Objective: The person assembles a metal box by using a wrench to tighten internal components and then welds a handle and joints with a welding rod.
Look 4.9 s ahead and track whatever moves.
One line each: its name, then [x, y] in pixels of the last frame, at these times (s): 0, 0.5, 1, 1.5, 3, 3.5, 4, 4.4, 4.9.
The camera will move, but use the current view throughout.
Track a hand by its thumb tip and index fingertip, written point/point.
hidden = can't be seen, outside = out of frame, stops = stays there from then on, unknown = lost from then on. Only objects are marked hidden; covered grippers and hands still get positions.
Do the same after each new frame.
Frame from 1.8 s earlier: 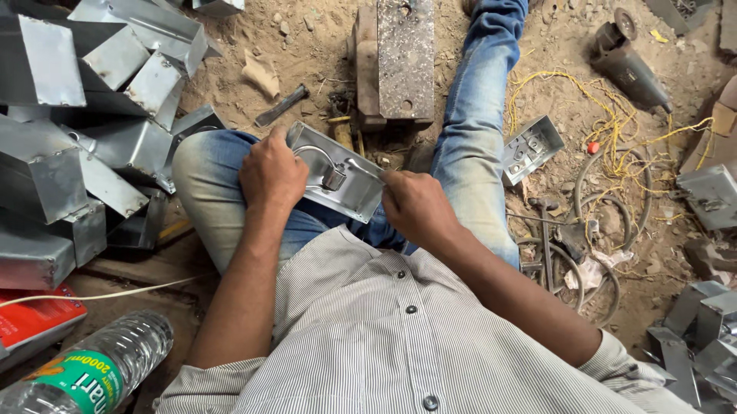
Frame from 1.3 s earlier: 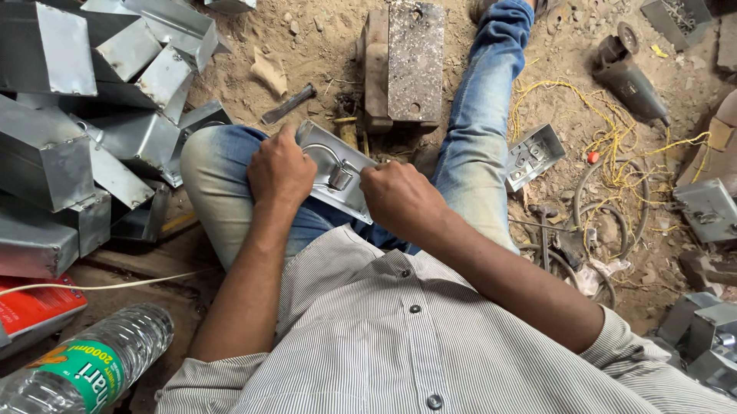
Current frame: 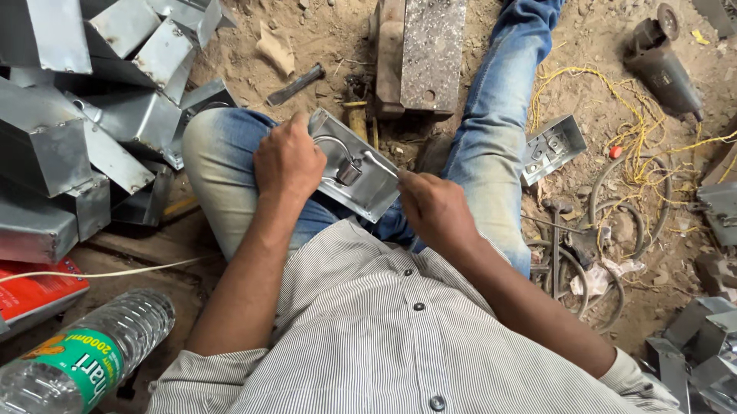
open metal box with ring handle and latch tab: [351, 167] [346, 167] [347, 165] [351, 165] [352, 166] [352, 165] [353, 166] [354, 168] [373, 158]
silver open-end wrench: [383, 166] [361, 164] [361, 165] [362, 166] [387, 168] [400, 161] [426, 150] [405, 158] [418, 156]
left hand: [310, 141]/[302, 128] [309, 138]/[306, 125] [309, 136]/[306, 127] [310, 136]/[305, 127] [311, 141]/[305, 123] [314, 144]/[305, 120] [319, 142]/[308, 123] [313, 143]/[309, 104] [341, 129]/[349, 104]
right hand: [401, 191]/[398, 177] [372, 189]/[387, 198] [375, 194]/[383, 197] [373, 197]/[382, 197] [411, 185]/[410, 173] [422, 174]/[423, 167] [413, 168]/[411, 173] [388, 190]/[390, 170] [403, 182]/[398, 169]

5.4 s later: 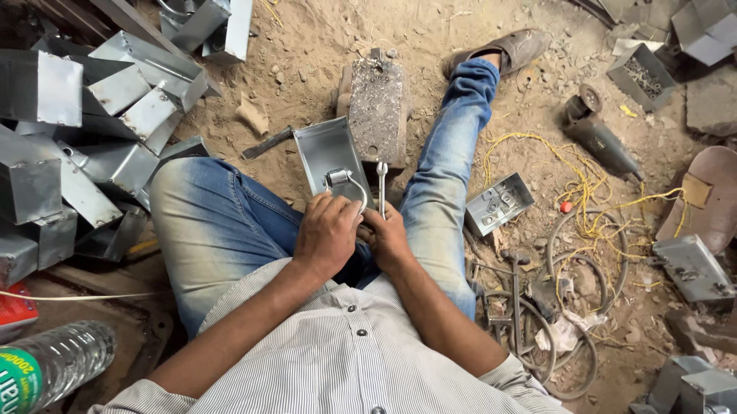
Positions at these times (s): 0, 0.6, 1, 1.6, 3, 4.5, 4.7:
open metal box with ring handle and latch tab: [333, 168] [333, 164] [332, 181] [330, 164] [322, 202] [339, 212] [339, 217]
silver open-end wrench: [382, 191] [386, 190] [382, 190] [387, 186] [374, 189] [392, 179] [392, 179]
left hand: [362, 215]/[358, 201] [350, 199]/[350, 194] [330, 165]/[334, 156] [356, 210]/[368, 191] [313, 193]/[305, 185] [309, 216]/[306, 208] [310, 242]/[288, 212]
right hand: [363, 209]/[362, 204] [363, 208]/[366, 203] [360, 215]/[363, 204] [366, 206]/[369, 201] [356, 216]/[358, 198] [383, 204]/[377, 198] [384, 206]/[377, 200]

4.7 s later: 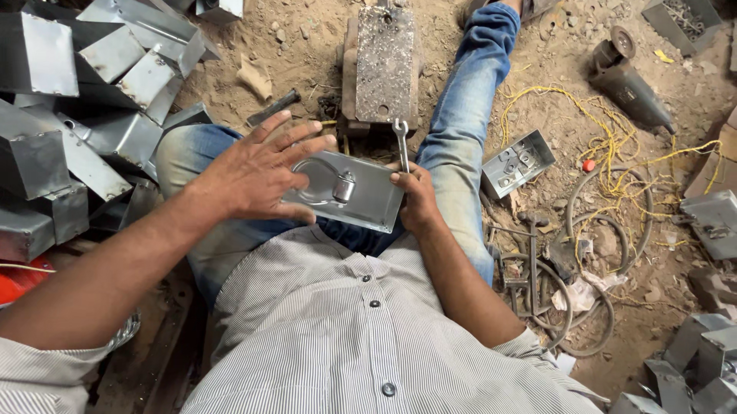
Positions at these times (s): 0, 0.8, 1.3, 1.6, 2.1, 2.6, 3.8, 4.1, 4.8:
open metal box with ring handle and latch tab: [348, 190] [341, 185] [321, 189] [328, 188] [323, 189] stops
silver open-end wrench: [403, 148] [408, 151] [364, 172] [370, 164] [368, 170] [490, 148] [358, 198] [502, 174] [512, 163]
left hand: [317, 218]/[294, 185] [319, 269]/[305, 225] [333, 214]/[318, 199] [313, 174]/[301, 168] [305, 150]/[302, 163] [310, 170]/[304, 180] [320, 180]/[308, 192] stops
right hand: [395, 177]/[388, 171] [411, 149]/[387, 156] [350, 197]/[353, 184] [357, 200]/[355, 181] [361, 195]/[356, 179] [474, 153]/[452, 156] [479, 169]/[462, 175] [506, 168]/[482, 170] [489, 166]/[468, 171]

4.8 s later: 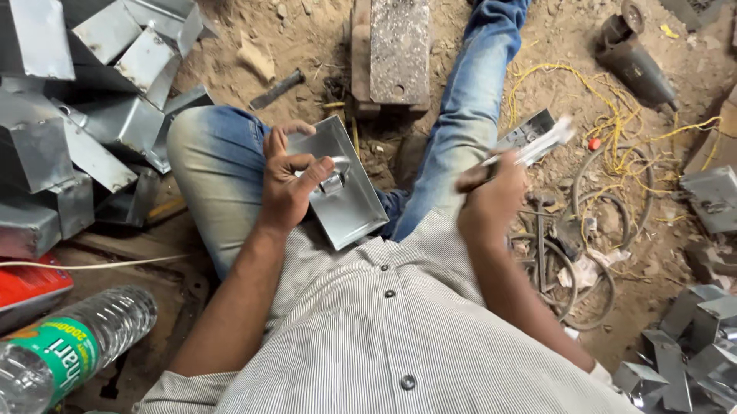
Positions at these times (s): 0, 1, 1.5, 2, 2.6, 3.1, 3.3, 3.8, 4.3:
open metal box with ring handle and latch tab: [337, 184] [315, 179] [318, 186] [313, 182] stops
silver open-end wrench: [532, 149] [357, 182] [432, 128] [539, 124] [357, 168] [489, 81] [347, 179] [389, 134] [561, 79]
left hand: [333, 168]/[325, 182] [323, 192]/[320, 197] [308, 193]/[308, 199] [309, 191]/[307, 197] [300, 190]/[301, 196] [301, 191]/[302, 197] [300, 186]/[303, 194] [298, 185]/[299, 189] [303, 186]/[304, 193]
right hand: [509, 153]/[485, 158] [366, 218]/[363, 234] [446, 156]/[428, 169] [510, 140]/[492, 131] [390, 195]/[385, 201] [491, 140]/[473, 148] [495, 138]/[466, 155] [411, 177]/[403, 178] [496, 120]/[472, 131]

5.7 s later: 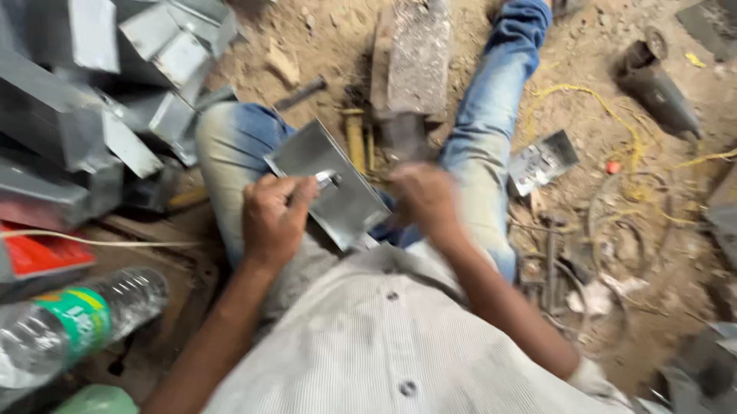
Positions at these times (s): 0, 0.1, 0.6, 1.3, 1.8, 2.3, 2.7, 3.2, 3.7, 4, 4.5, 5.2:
open metal box with ring handle and latch tab: [326, 184] [329, 185] [334, 175] [318, 153] [320, 155] [326, 172] [341, 193] [311, 152] [337, 96] [405, 44] [423, 50] [415, 54]
silver open-end wrench: [405, 140] [504, 94] [403, 160] [446, 156] [393, 180] [408, 190] [460, 126] [410, 162] [383, 181] [367, 192] stops
black and yellow electrode holder with welding rod: hidden hidden hidden hidden hidden hidden hidden hidden [506, 275] [506, 275] [506, 275] [519, 291]
left hand: [316, 181]/[316, 185] [320, 185]/[318, 186] [378, 242]/[360, 224] [311, 145]/[321, 158] [278, 128]/[287, 164] [240, 139]/[285, 141] [252, 159]/[288, 157] [242, 132]/[278, 124] [283, 62]/[317, 53] [369, 7]/[386, 7] [420, 11]/[419, 29] [409, 10]/[416, 27]
right hand: [413, 183]/[405, 186] [462, 136]/[447, 149] [406, 176]/[398, 195] [428, 177]/[412, 182] [413, 201]/[416, 207] [453, 188]/[440, 194] [487, 167]/[470, 179] [425, 169]/[421, 178] [461, 240]/[459, 233] [520, 288]/[522, 291] [501, 299]/[504, 297] [510, 319]/[512, 308]

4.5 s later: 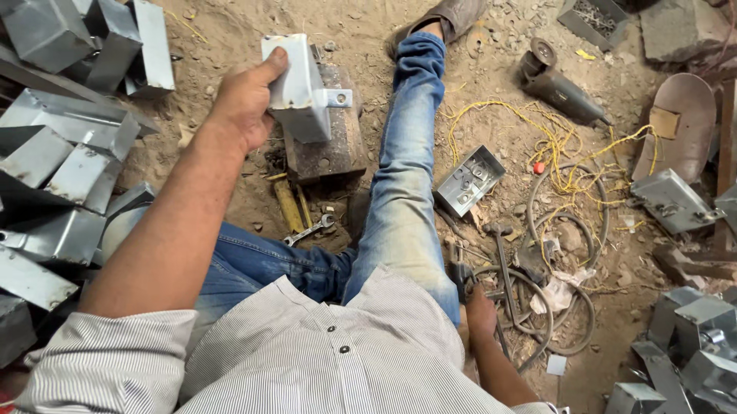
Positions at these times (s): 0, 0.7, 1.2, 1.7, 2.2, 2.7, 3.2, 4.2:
open metal box with ring handle and latch tab: [299, 87] [294, 93] [296, 93] [292, 86] [293, 89] [284, 85] [285, 93] [280, 92]
black and yellow electrode holder with welding rod: [459, 276] [476, 284] [536, 276] [702, 304] [459, 232] [411, 236] [410, 242] [421, 237]
left hand: [279, 54]/[290, 68] [270, 55]/[288, 67] [279, 44]/[292, 76] [270, 44]/[276, 81] [275, 47]/[277, 84] [258, 42]/[268, 71] [265, 49]/[265, 90] [258, 52]/[258, 90]
right hand: [471, 294]/[473, 290] [480, 313]/[481, 300] [518, 302]/[528, 293] [666, 285]/[665, 264] [428, 249]/[449, 233] [382, 261]/[405, 249] [385, 264]/[407, 250] [391, 261]/[414, 245]

